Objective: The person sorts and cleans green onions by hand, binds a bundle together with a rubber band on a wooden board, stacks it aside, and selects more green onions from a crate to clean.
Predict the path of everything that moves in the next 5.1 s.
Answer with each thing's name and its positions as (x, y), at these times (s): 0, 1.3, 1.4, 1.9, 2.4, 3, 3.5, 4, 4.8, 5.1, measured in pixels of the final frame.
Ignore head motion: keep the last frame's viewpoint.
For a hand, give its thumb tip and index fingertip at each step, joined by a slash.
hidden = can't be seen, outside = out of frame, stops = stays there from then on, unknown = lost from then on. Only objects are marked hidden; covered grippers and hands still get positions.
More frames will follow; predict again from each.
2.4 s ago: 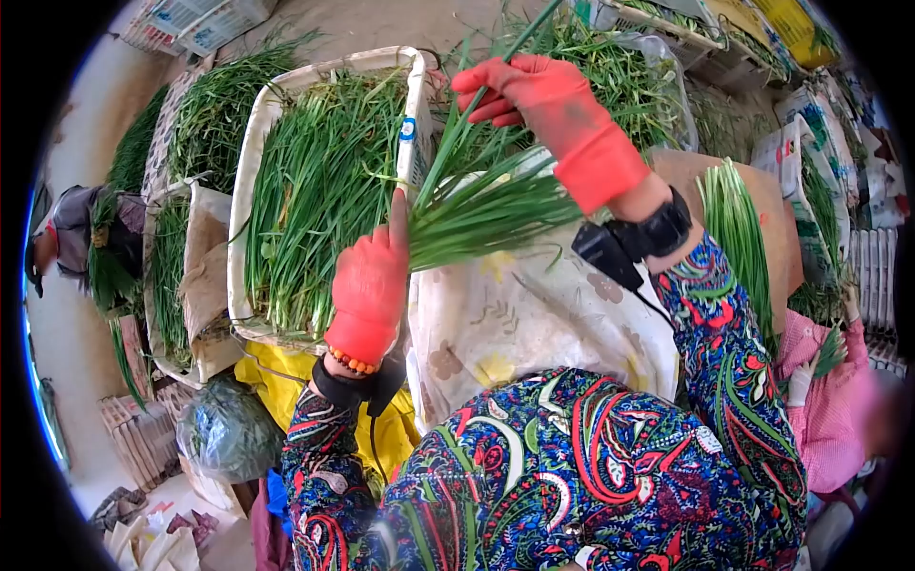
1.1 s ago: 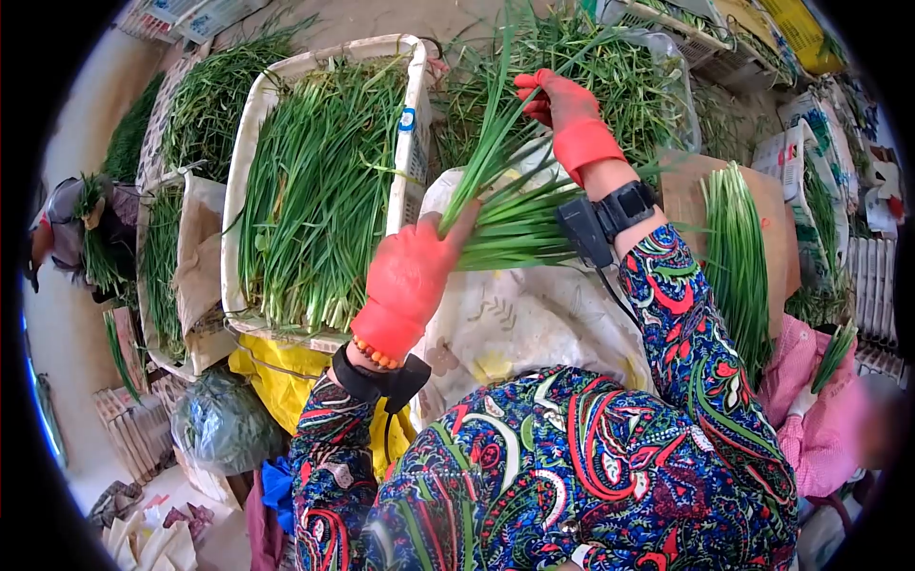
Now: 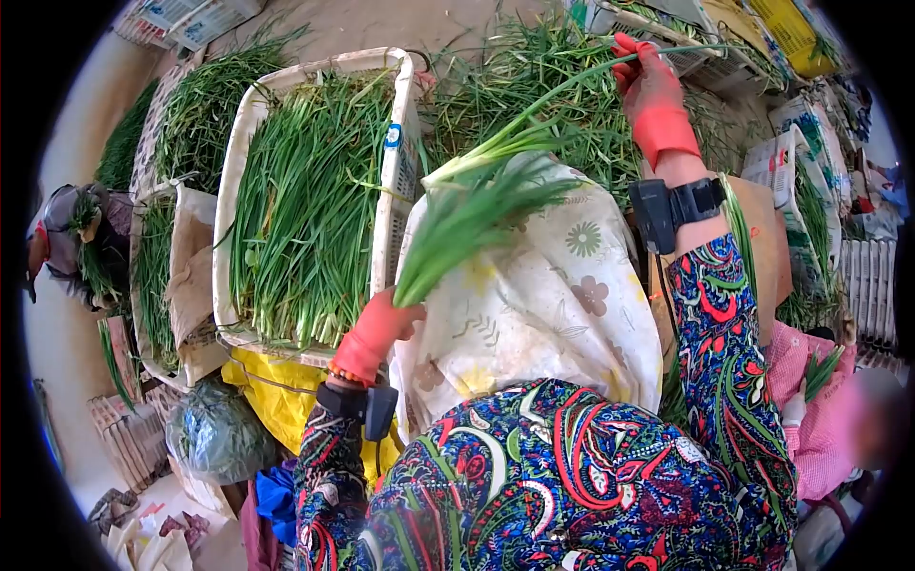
handful of green onions: (465, 228) (430, 195) (426, 197) (429, 203) (433, 195) (431, 206) (419, 202) (434, 198) (428, 196) (433, 207)
single green onion stalk: (550, 97) (656, 38) hidden hidden hidden hidden hidden hidden hidden hidden
left hand: (422, 306)/(421, 295) (433, 302)/(450, 291) (428, 301)/(450, 294) (425, 283)/(458, 287) (432, 278)/(459, 290) (427, 289)/(443, 298) (414, 274)/(437, 297) (430, 284)/(453, 301) (412, 273)/(441, 308) (412, 282)/(444, 303)
right hand: (642, 43)/(618, 37) (673, 33)/(687, 28) (629, 50)/(628, 42) (460, 256)/(457, 256) (464, 247)/(480, 234) (554, 122)/(544, 129) (442, 260)/(444, 225) (445, 223)/(451, 218) (440, 257)/(450, 248) (499, 158)/(505, 155)

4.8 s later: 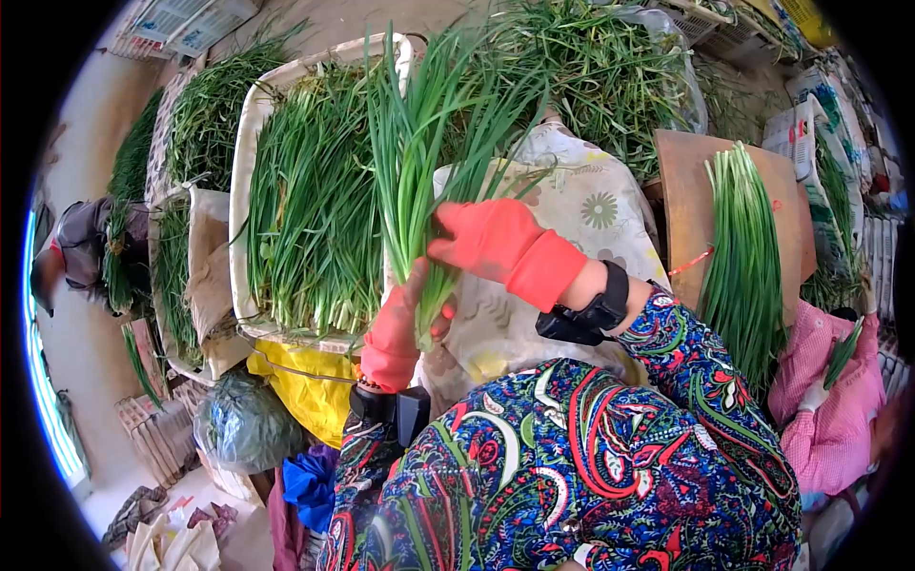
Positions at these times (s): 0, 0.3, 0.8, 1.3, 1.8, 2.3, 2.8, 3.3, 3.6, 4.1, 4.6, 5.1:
handful of green onions: (425, 178) (431, 189) (444, 187) (457, 93) (475, 176) (459, 197) (457, 222) (456, 217) (457, 214) (439, 203) (474, 264) (684, 376)
left hand: (413, 258)/(445, 291) (413, 266)/(449, 286) (432, 284)/(442, 291) (388, 210)/(361, 150) (471, 296)/(472, 274) (468, 312)/(463, 295) (456, 320)/(455, 309) (459, 319)/(454, 307) (450, 321)/(448, 312) (427, 322)/(425, 311) (387, 402)/(391, 372) (564, 370)/(566, 347)
right hand: (441, 240)/(452, 230) (492, 135)/(500, 131) (453, 205)/(461, 218) (468, 216)/(448, 221) (466, 274)/(453, 266) (481, 225)/(484, 200) (567, 101)/(550, 105) (445, 225)/(453, 210) (552, 37)/(531, 41) (514, 136)/(497, 93) (444, 341)/(361, 303) (695, 397)/(707, 341)

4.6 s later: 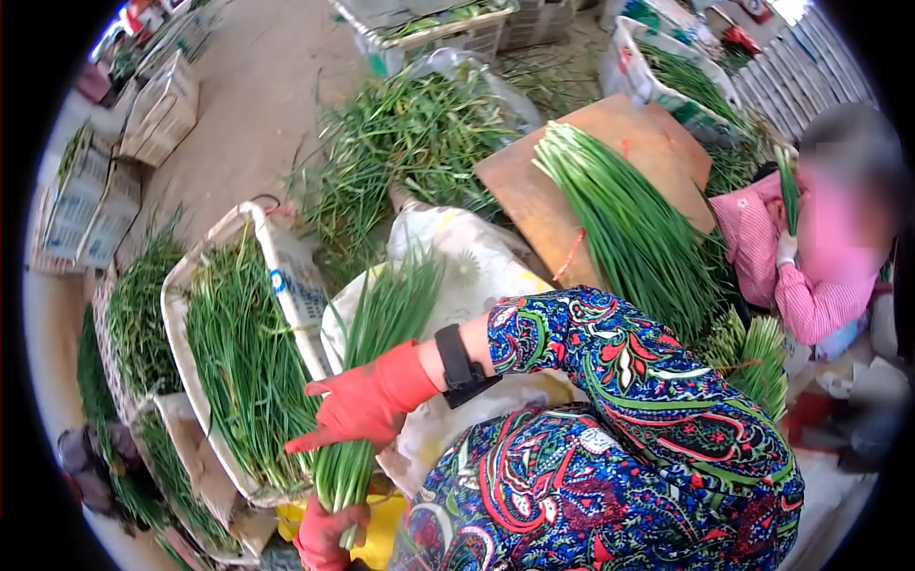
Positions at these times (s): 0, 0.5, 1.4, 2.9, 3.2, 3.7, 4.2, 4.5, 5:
handful of green onions: (369, 378) (566, 377) (630, 227) hidden hidden hidden hidden hidden hidden
red rubber band: (570, 254) (570, 254) (570, 254) (570, 254) (584, 247) (586, 242) (591, 243) (585, 251) (581, 247)
left hand: (358, 510)/(353, 487) (435, 434)/(438, 413) (574, 218)/(624, 178) (611, 175)/(635, 151) (606, 183)/(626, 157) (604, 183)/(621, 158) (594, 213)/(609, 173) (564, 212)/(585, 188) (560, 260)/(570, 255)
right hand: (371, 448)/(291, 447) (591, 387)/(566, 337) (628, 234)/(629, 207) (616, 157)/(612, 162) (633, 151)/(629, 157) (623, 150)/(622, 155) (620, 156)/(619, 149) (618, 161)/(613, 156) (617, 161)/(613, 157)

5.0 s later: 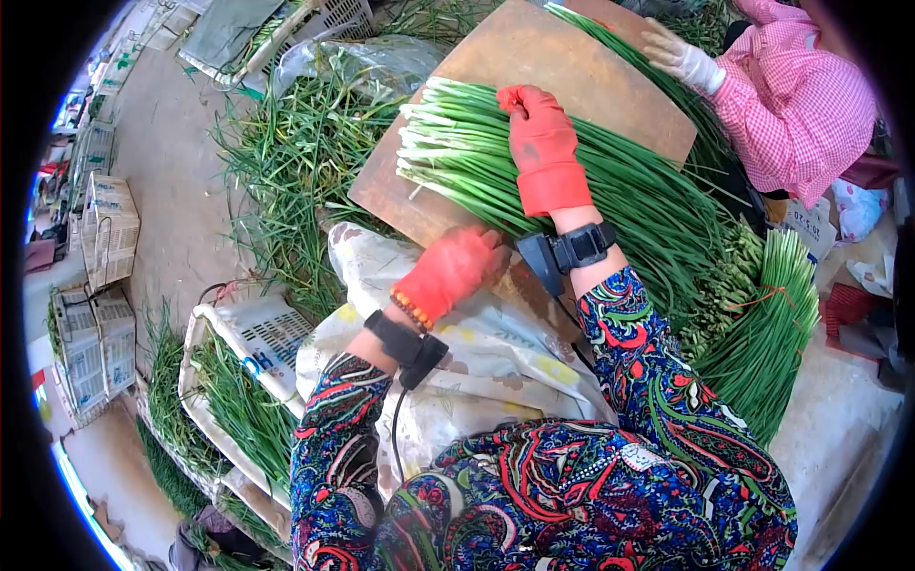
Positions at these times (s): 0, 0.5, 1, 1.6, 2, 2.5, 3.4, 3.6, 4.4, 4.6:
red rubber band: (508, 236) (504, 110) (528, 107) (523, 120) (527, 120) (510, 122) (521, 156) (519, 167) stops
left hand: (483, 267)/(496, 252) (494, 207)/(497, 191) (513, 125)/(504, 119) (519, 135)/(514, 130) (519, 137)/(514, 130) (522, 143)/(514, 124) (514, 257)/(533, 244) (429, 177)/(425, 152) (427, 173)/(421, 156) (441, 182)/(436, 168)
right hand: (517, 105)/(509, 104) (514, 110)/(504, 103) (534, 111)/(517, 107) (533, 124)/(519, 121) (537, 120)/(518, 121) (535, 127)/(521, 123) (526, 203)/(502, 200) (509, 220)/(488, 224) stops

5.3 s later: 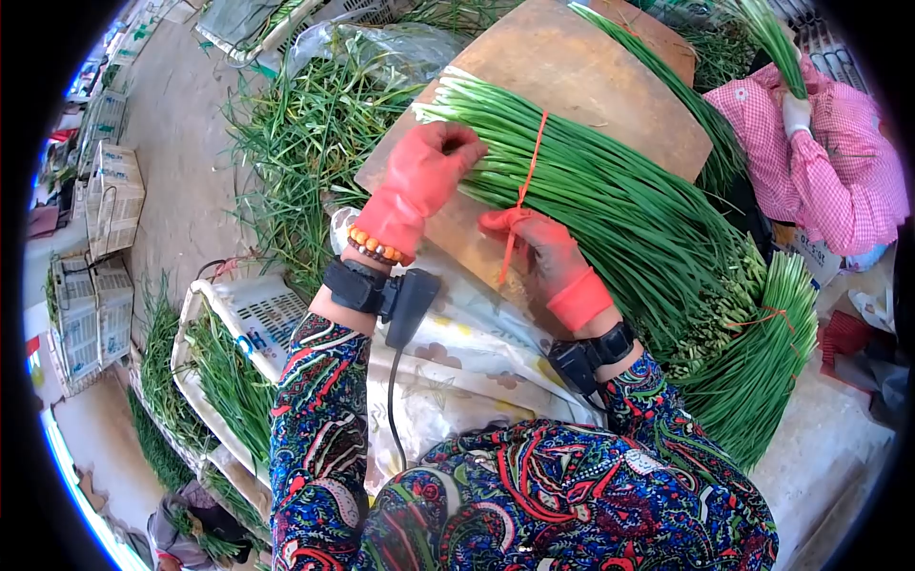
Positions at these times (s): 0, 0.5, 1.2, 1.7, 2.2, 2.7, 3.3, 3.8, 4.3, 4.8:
large bundle of green onions: (575, 177) (575, 177) (575, 177) (575, 177) (575, 177) (575, 177) (559, 204) (552, 29) (527, 107) (541, 132)
red rubber band: (532, 166) (531, 161) (530, 160) (534, 160) (535, 157) (540, 144) (523, 138) (505, 132) (492, 157) (507, 152)
thin green onion leaf: (465, 147) (322, 93) hidden hidden hidden hidden hidden hidden hidden hidden
left hand: (479, 152)/(470, 145) (193, 133)/(198, 123) (436, 158)/(449, 142) (448, 154)/(455, 146) (455, 154)/(460, 149) (543, 222)/(546, 205) (607, 198)/(568, 182) (411, 22)/outside (403, 46)/(438, 59) (502, 215)/(494, 132)
right hand: (519, 221)/(492, 221) (517, 223)/(489, 220) (517, 221)/(492, 220) (519, 218)/(491, 218) (519, 219)/(493, 220) (519, 237)/(503, 217) (506, 280)/(497, 244) (566, 153)/(563, 133) (531, 203)/(519, 219) (570, 178)/(554, 180)

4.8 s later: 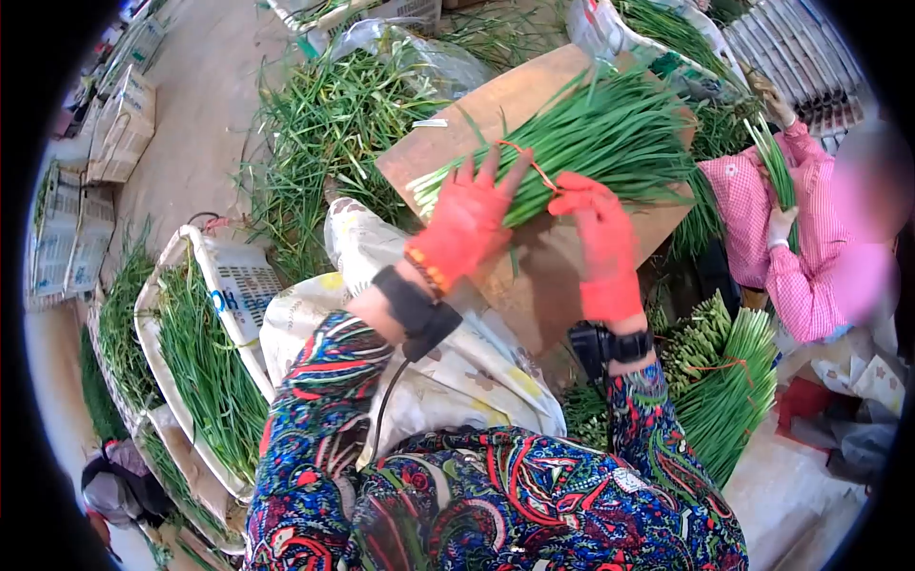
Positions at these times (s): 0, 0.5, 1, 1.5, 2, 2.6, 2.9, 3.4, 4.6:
large bundle of green onions: (565, 154) (579, 159) (568, 155) (575, 160) (597, 166) (555, 198) (379, 213) (173, 365) outside
red rubber band: (533, 164) (533, 172) (533, 181) (530, 199) (524, 190) (528, 233) (378, 272) (172, 365) (318, 568)
left hand: (512, 222)/(525, 146) (531, 212)/(513, 151) (527, 186)/(510, 120) (529, 202)/(509, 141) (505, 199)/(486, 146) (445, 234)/(451, 238) (319, 227)/(370, 214) (143, 397)/(135, 365) outside
right hand: (582, 196)/(566, 197) (560, 108)/(543, 136) (583, 195)/(560, 221) (543, 264)/(534, 271) (574, 239)/(548, 239) (561, 234)/(545, 220) (400, 238)/(386, 228) (242, 433)/(202, 413) (330, 556)/(333, 565)

